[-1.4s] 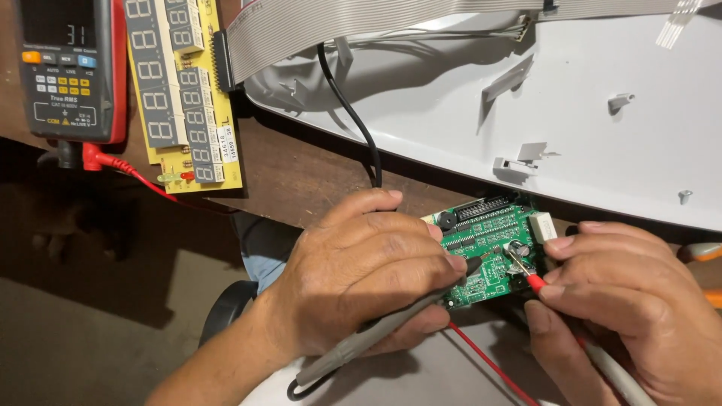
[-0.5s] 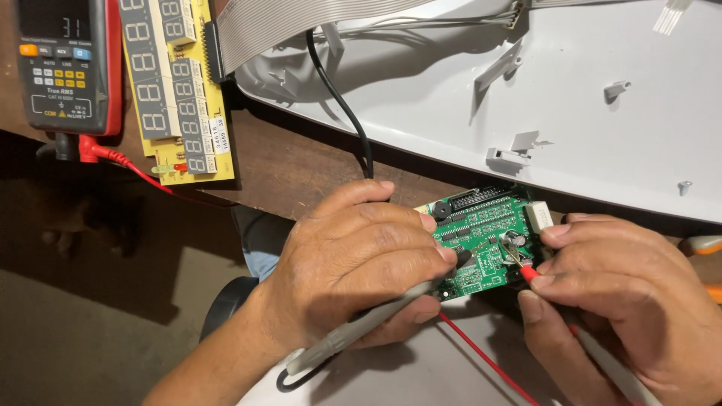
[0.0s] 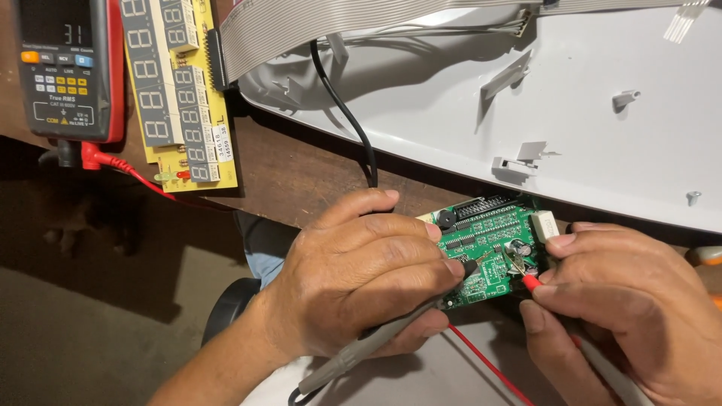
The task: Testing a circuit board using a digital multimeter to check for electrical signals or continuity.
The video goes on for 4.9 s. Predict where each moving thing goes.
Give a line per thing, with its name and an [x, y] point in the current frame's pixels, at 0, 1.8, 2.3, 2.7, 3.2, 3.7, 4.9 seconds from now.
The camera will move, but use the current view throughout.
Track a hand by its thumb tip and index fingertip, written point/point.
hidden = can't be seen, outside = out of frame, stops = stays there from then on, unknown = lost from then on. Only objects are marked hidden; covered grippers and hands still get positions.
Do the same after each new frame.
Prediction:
red-tipped grey multimeter probe: [581, 342] [581, 331] [570, 277] [566, 259] [578, 339] [573, 335] hidden
green circuit board: [485, 253] [488, 252] [492, 236] [494, 228] [480, 249] [478, 246] [480, 230]
left hand: [444, 316]/[452, 274] [460, 302]/[458, 280] [413, 273]/[451, 235] [437, 305]/[436, 273] [444, 296]/[441, 275] [444, 293]/[441, 272] [424, 278]/[456, 253]

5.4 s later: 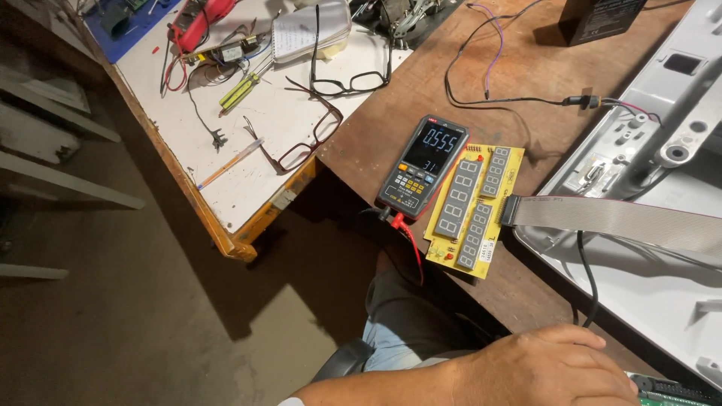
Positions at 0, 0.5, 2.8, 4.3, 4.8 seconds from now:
green circuit board: [668, 395] outside outside [660, 402] [669, 393]
left hand: [600, 403]/[630, 405] outside outside outside [601, 404]/[631, 400]

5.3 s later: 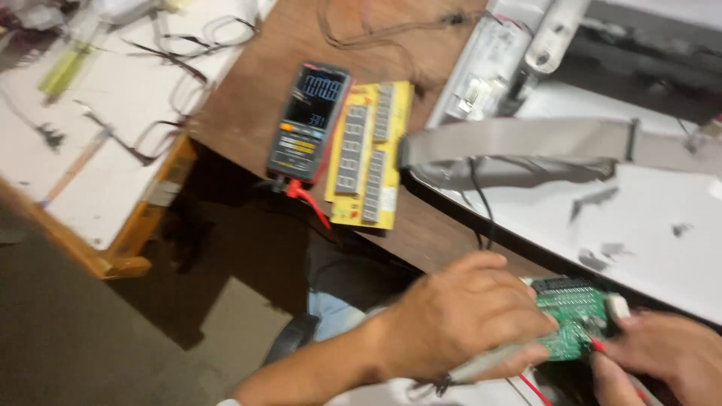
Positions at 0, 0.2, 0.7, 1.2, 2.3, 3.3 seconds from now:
red-tipped grey multimeter probe: [626, 376] [650, 403] [705, 387] [686, 361] [667, 351] [670, 348]
green circuit board: [566, 319] [571, 316] [567, 312] [560, 306] stops
left hand: [542, 349]/[545, 323] [546, 341]/[546, 323] [541, 343]/[544, 317] [535, 335]/[535, 317] [536, 339]/[537, 312] [540, 344]/[538, 316]
right hand: [595, 349]/[604, 343] [605, 364]/[610, 352] [654, 368]/[659, 327] [636, 342]/[627, 326] [615, 337]/[614, 319] [619, 334]/[617, 314]

